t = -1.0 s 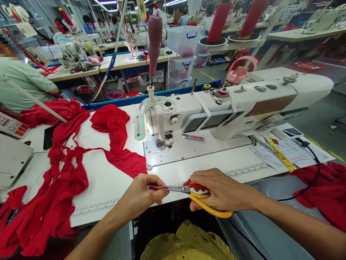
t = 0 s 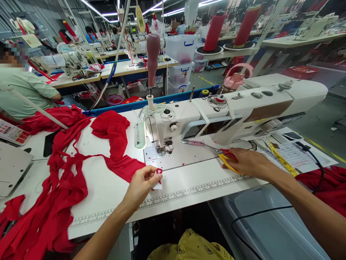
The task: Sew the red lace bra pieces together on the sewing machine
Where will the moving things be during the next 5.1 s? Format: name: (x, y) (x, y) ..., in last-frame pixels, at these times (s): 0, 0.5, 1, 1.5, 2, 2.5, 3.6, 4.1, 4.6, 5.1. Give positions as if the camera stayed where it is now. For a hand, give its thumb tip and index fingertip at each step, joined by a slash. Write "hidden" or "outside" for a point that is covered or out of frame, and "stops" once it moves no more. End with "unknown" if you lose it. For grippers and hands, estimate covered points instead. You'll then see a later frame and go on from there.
small white paper with red ribbon loop: (158, 178) (156, 161) (158, 160) (159, 157) (159, 157) (159, 159) (159, 157) (157, 157) stops
red bra cup piece: (117, 139) (117, 139) (117, 139) (117, 139) (117, 139) (117, 139) (117, 139) (117, 139) (115, 138) (102, 137)
left hand: (163, 172)/(160, 177) (157, 159)/(152, 155) (156, 166)/(161, 165) (157, 164)/(162, 159) (158, 162)/(162, 158) (156, 166)/(161, 160) (158, 163)/(160, 156) (154, 168)/(156, 160) (114, 136)/(109, 138) unknown
right hand: (222, 159)/(231, 160) (182, 159)/(171, 157) (170, 157)/(159, 155) (173, 154)/(170, 159) (169, 158)/(162, 158) (167, 158)/(159, 155) (168, 157)/(166, 160) (168, 159)/(162, 162) (168, 160)/(161, 164) (168, 161)/(162, 165)

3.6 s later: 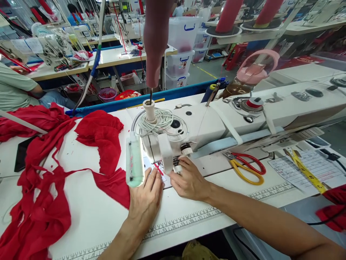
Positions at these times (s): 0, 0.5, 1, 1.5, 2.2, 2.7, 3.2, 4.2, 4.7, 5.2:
small white paper with red ribbon loop: (159, 170) (157, 171) (156, 172) (156, 172) (155, 170) (155, 170) (155, 170) (155, 170) (156, 166) (157, 181)
red bra cup piece: (109, 148) (109, 148) (104, 147) (85, 149) (34, 155) (74, 151) (41, 201) (159, 257) (130, 207) (137, 232)
left hand: (159, 181)/(161, 172) (154, 191)/(156, 180) (102, 146)/(96, 148) unknown
right hand: (171, 173)/(169, 176) (172, 178)/(164, 181) (172, 180)/(163, 184) (172, 181)/(164, 185) (156, 209)/(145, 216) (165, 233)/(153, 241) (169, 237)/(154, 228) (168, 233)/(157, 242) (156, 197)/(156, 197) (162, 217)/(160, 201)

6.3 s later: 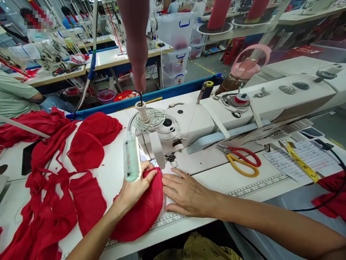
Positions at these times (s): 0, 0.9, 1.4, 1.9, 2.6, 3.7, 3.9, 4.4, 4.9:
red bra cup piece: (142, 208) (144, 203) (147, 202) (137, 197) (136, 194) (136, 192) (136, 192) (136, 190) (136, 188)
left hand: (154, 168)/(152, 175) (158, 168)/(154, 172) (160, 164)/(154, 170) (163, 184)/(163, 175) (160, 181)/(162, 174) (160, 181)/(163, 173) (160, 181)/(163, 174) (160, 179)/(162, 172) (159, 177)/(162, 171)
right hand: (165, 210)/(163, 191) (167, 207)/(166, 191) (175, 173)/(167, 174) (173, 175)/(162, 170) (176, 173)/(169, 172) (172, 173)/(168, 172) (171, 173)/(169, 174) (173, 170)/(172, 173) (173, 169)/(172, 173)

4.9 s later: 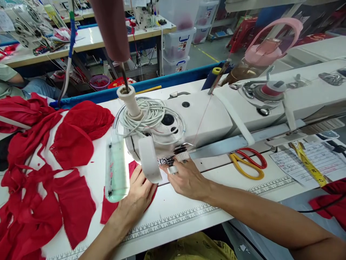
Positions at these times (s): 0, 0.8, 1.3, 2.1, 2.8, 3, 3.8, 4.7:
small white paper with red ribbon loop: hidden hidden hidden hidden (163, 175) (153, 177) (158, 175) (161, 170)
red bra cup piece: (128, 191) (126, 194) (126, 192) (126, 191) (128, 189) (134, 170) (126, 183) (125, 184)
left hand: (154, 178)/(157, 172) (154, 177)/(157, 170) (154, 178)/(156, 169) (154, 179)/(157, 171) (144, 198)/(148, 195) (125, 171)/(132, 170) (146, 176)/(149, 173) (145, 181)/(152, 180)
right hand: (170, 170)/(168, 173) (167, 171)/(168, 172) (173, 165)/(166, 162) (173, 163)/(167, 160) (168, 167)/(166, 169) (165, 172)/(165, 173) (161, 184)/(158, 177) (161, 182)/(161, 176)

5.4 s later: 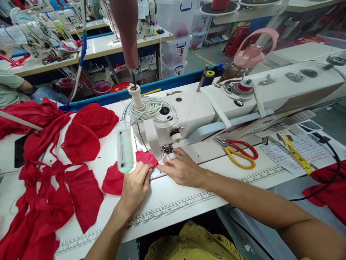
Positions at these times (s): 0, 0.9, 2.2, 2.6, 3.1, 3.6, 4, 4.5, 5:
left hand: (149, 168)/(153, 168) (146, 173)/(156, 167) (151, 174)/(155, 172) (149, 171)/(153, 167) (150, 172)/(158, 169) (152, 172)/(159, 167) (159, 176)/(160, 167) (154, 168)/(158, 160) (153, 167)/(158, 160)
right hand: (166, 164)/(160, 167) (170, 163)/(161, 167) (168, 169)/(163, 171) (167, 169)/(160, 168) (168, 173)/(164, 173) (168, 173)/(163, 172) (167, 171)/(160, 168) stops

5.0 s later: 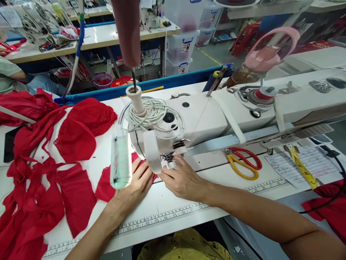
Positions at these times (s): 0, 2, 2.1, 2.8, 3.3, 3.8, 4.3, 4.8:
red bra cup piece: (122, 181) hidden (126, 137) (134, 147) stops
long red bra band with side wings: (76, 196) (76, 196) (76, 196) (65, 206) outside (148, 194) (149, 177) (152, 172)
right hand: (165, 175)/(162, 175) (167, 170)/(159, 171) (167, 171)/(158, 172) (164, 176)/(156, 176) outside/(121, 242) (210, 191)/(213, 191) (182, 168)/(177, 168) (156, 172)/(162, 173)

